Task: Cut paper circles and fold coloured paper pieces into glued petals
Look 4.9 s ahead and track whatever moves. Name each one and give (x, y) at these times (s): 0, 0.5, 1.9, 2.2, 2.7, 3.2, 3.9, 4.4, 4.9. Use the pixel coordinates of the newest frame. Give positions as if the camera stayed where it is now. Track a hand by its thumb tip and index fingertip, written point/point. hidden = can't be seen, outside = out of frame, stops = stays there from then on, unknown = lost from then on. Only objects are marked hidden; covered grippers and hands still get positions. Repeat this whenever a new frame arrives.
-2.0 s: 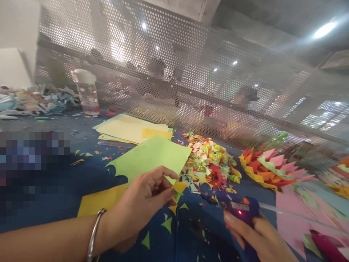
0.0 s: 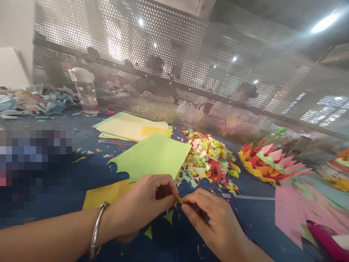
small yellow and green paper petal: (179, 199) (181, 195) (183, 198) (184, 199) (184, 200) (184, 200) (185, 203) (182, 203) (181, 202)
left hand: (173, 200)/(176, 202) (183, 193)/(176, 192) (186, 202)/(183, 196) (186, 206)/(185, 197) (187, 206)/(185, 197) (186, 205)/(184, 197) (186, 210)/(185, 206) (179, 205)/(181, 197) (173, 202)/(180, 186)
right hand: (187, 206)/(183, 209) (190, 201)/(185, 204) (191, 205)/(188, 203) (193, 205)/(190, 206) (193, 206)/(189, 209) (192, 204)/(189, 211) (196, 202)/(190, 207) (193, 205)/(187, 201) (192, 206)/(188, 212)

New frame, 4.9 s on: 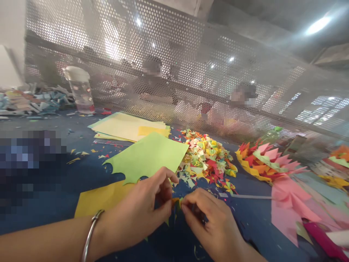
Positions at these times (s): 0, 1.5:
small yellow and green paper petal: (177, 202) (172, 194)
left hand: (169, 203)/(176, 187) (168, 189)/(166, 176)
right hand: (188, 207)/(184, 212) (258, 211)/(252, 218)

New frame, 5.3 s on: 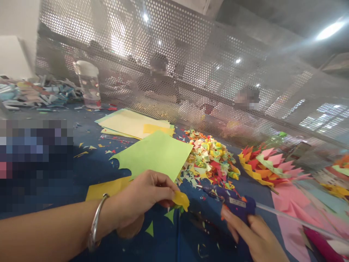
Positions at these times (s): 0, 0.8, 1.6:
small yellow and green paper petal: (181, 200) (181, 189) (183, 196)
left hand: (179, 196)/(179, 197) (179, 184)/(174, 191) (184, 196)/(179, 200)

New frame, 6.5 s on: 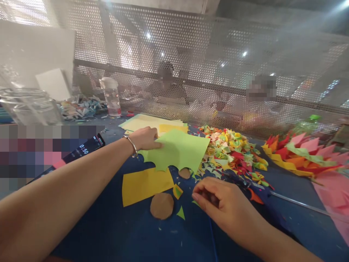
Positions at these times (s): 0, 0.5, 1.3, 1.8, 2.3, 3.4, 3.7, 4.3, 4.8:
yellow paper rectangle: (146, 185) (146, 185) (147, 186) (151, 163) (175, 185) (190, 190) (194, 191) (196, 196) (187, 182)
light green paper sheet with cut edge: (177, 150) (176, 143) stops
small dark scissors: hidden hidden (227, 207) (229, 208) (223, 206) (224, 197) (219, 200) (225, 197) (220, 171)
left hand: (166, 147)/(158, 141) (163, 186)/(162, 161) (155, 178)/(167, 157) (166, 151)/(161, 153) (190, 171)/(184, 173) (203, 173)/(203, 170) (211, 178)/(206, 174) (211, 177)/(208, 172) (200, 169)/(198, 167)
right hand: (196, 195)/(197, 202) (202, 188)/(206, 197) (228, 202)/(240, 210) (246, 214)/(246, 220) (237, 202)/(238, 211) (219, 177)/(231, 191) (210, 180)/(208, 186) (213, 173)/(213, 192) (221, 170)/(227, 188)

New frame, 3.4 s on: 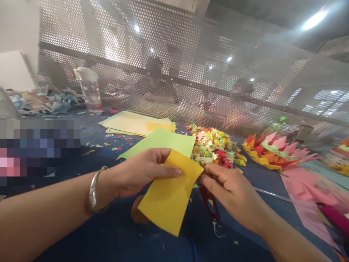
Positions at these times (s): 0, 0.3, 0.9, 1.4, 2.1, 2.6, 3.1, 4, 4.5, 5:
yellow paper rectangle: (171, 192) (176, 193) (177, 198) (169, 183) (169, 188) (167, 190) (166, 191) (165, 198) (164, 201) (165, 202)
small dark scissors: (206, 195) (201, 199) (207, 196) (203, 170) (201, 169) (200, 170) (199, 170) (198, 173) stops
left hand: (186, 172)/(187, 170) (193, 177)/(190, 174) (193, 176)/(191, 172) (183, 169)/(182, 166) (185, 175)/(182, 171) (186, 175)/(185, 171) (188, 171)/(187, 176) (189, 176)/(188, 184) (190, 178)/(188, 184) (190, 177)/(188, 187)
right hand: (203, 176)/(213, 189) (193, 179)/(192, 185) (197, 172)/(196, 192) (204, 169)/(209, 186) (202, 174)/(209, 189) (202, 176)/(210, 191) (202, 176)/(209, 192) (199, 179)/(208, 195) stops

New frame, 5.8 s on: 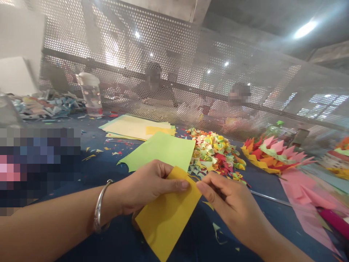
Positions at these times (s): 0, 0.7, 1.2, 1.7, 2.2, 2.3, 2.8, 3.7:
yellow paper rectangle: (168, 211) (169, 216) (172, 213) (171, 220) stops
left hand: (193, 187)/(189, 197) (194, 191)/(191, 200) (193, 186)/(191, 197) (195, 190)/(193, 201) (196, 192)/(193, 203) (195, 192)/(193, 203) stops

